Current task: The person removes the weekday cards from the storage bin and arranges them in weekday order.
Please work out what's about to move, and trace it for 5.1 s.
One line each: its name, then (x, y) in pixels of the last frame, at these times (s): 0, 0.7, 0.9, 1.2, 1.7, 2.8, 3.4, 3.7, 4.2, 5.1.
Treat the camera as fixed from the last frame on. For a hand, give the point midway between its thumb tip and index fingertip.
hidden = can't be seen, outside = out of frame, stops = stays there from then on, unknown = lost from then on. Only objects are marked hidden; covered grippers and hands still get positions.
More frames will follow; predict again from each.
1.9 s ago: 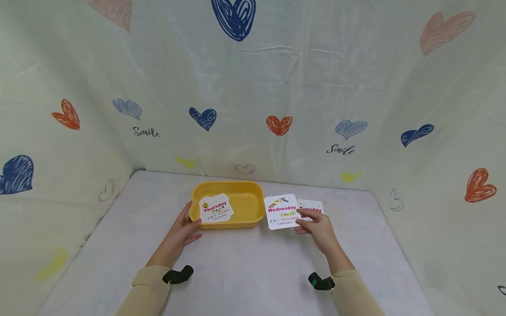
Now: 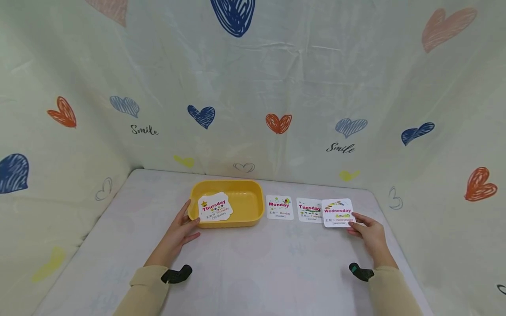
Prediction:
right hand: (352, 220) (360, 219) (359, 219) (359, 221) (357, 221) (354, 223) (349, 215) (333, 213) (304, 201) (251, 199)

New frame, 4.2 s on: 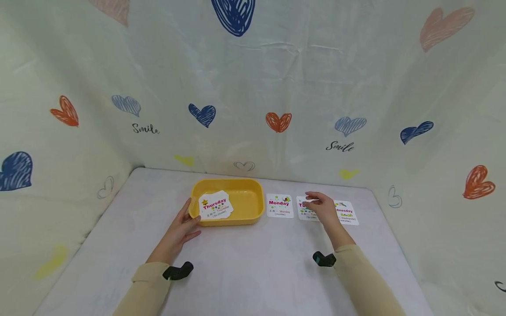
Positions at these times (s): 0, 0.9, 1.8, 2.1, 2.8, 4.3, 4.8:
right hand: (304, 200) (251, 198) (225, 205) stops

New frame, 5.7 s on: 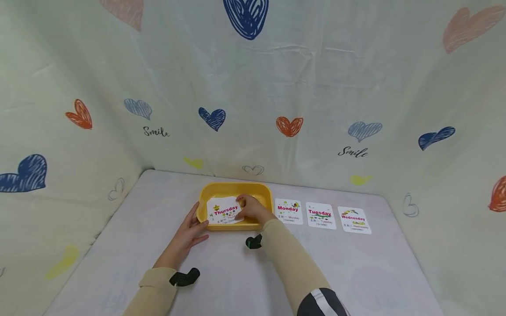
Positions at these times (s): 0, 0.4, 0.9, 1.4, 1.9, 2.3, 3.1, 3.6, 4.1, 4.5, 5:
Thursday card: (226, 212) (226, 211) (225, 209) (224, 209) (233, 205) (243, 205) (268, 225) (278, 238) (294, 242) stops
right hand: (231, 211) (231, 212) (233, 212) (233, 210) (245, 204) (255, 209) (281, 232) (293, 247) (307, 253) stops

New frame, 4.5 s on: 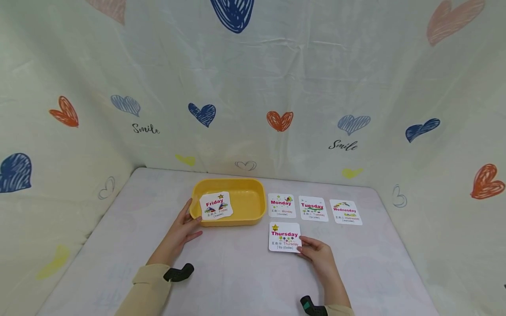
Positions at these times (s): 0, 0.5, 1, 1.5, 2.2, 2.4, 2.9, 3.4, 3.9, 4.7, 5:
right hand: (298, 246) (297, 244) (297, 244) (295, 244) (294, 246) (294, 247) (293, 247) (291, 245) (270, 217) (232, 204) (226, 203)

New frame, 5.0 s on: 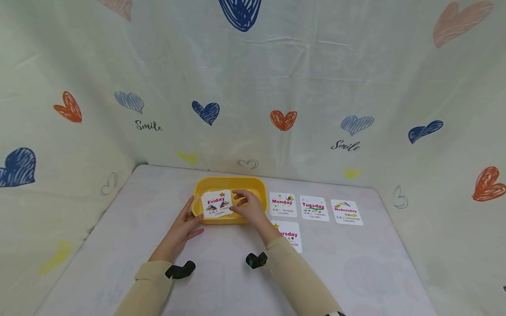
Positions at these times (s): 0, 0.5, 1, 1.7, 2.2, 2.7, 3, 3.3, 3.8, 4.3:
Friday card: (217, 204) (217, 204) (217, 204) (218, 202) (217, 202) (218, 203) (220, 203) (222, 202) (231, 199) (250, 196)
right hand: (228, 201) (224, 202) (219, 205) (222, 203) (223, 202) (223, 202) (224, 202) (226, 202) (237, 198) (258, 196)

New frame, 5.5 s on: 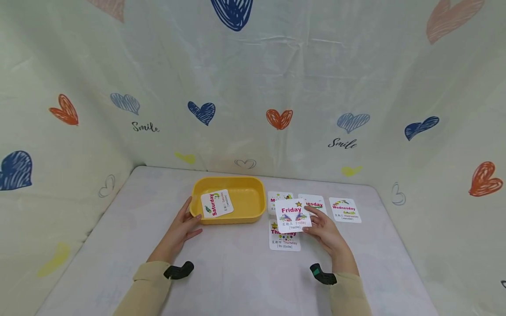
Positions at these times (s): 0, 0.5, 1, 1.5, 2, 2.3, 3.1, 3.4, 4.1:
Friday card: (293, 215) (305, 229) (318, 236) stops
right hand: (303, 220) (316, 234) (329, 242) (332, 242) (328, 242) (328, 244) (328, 244) (328, 244) (325, 238)

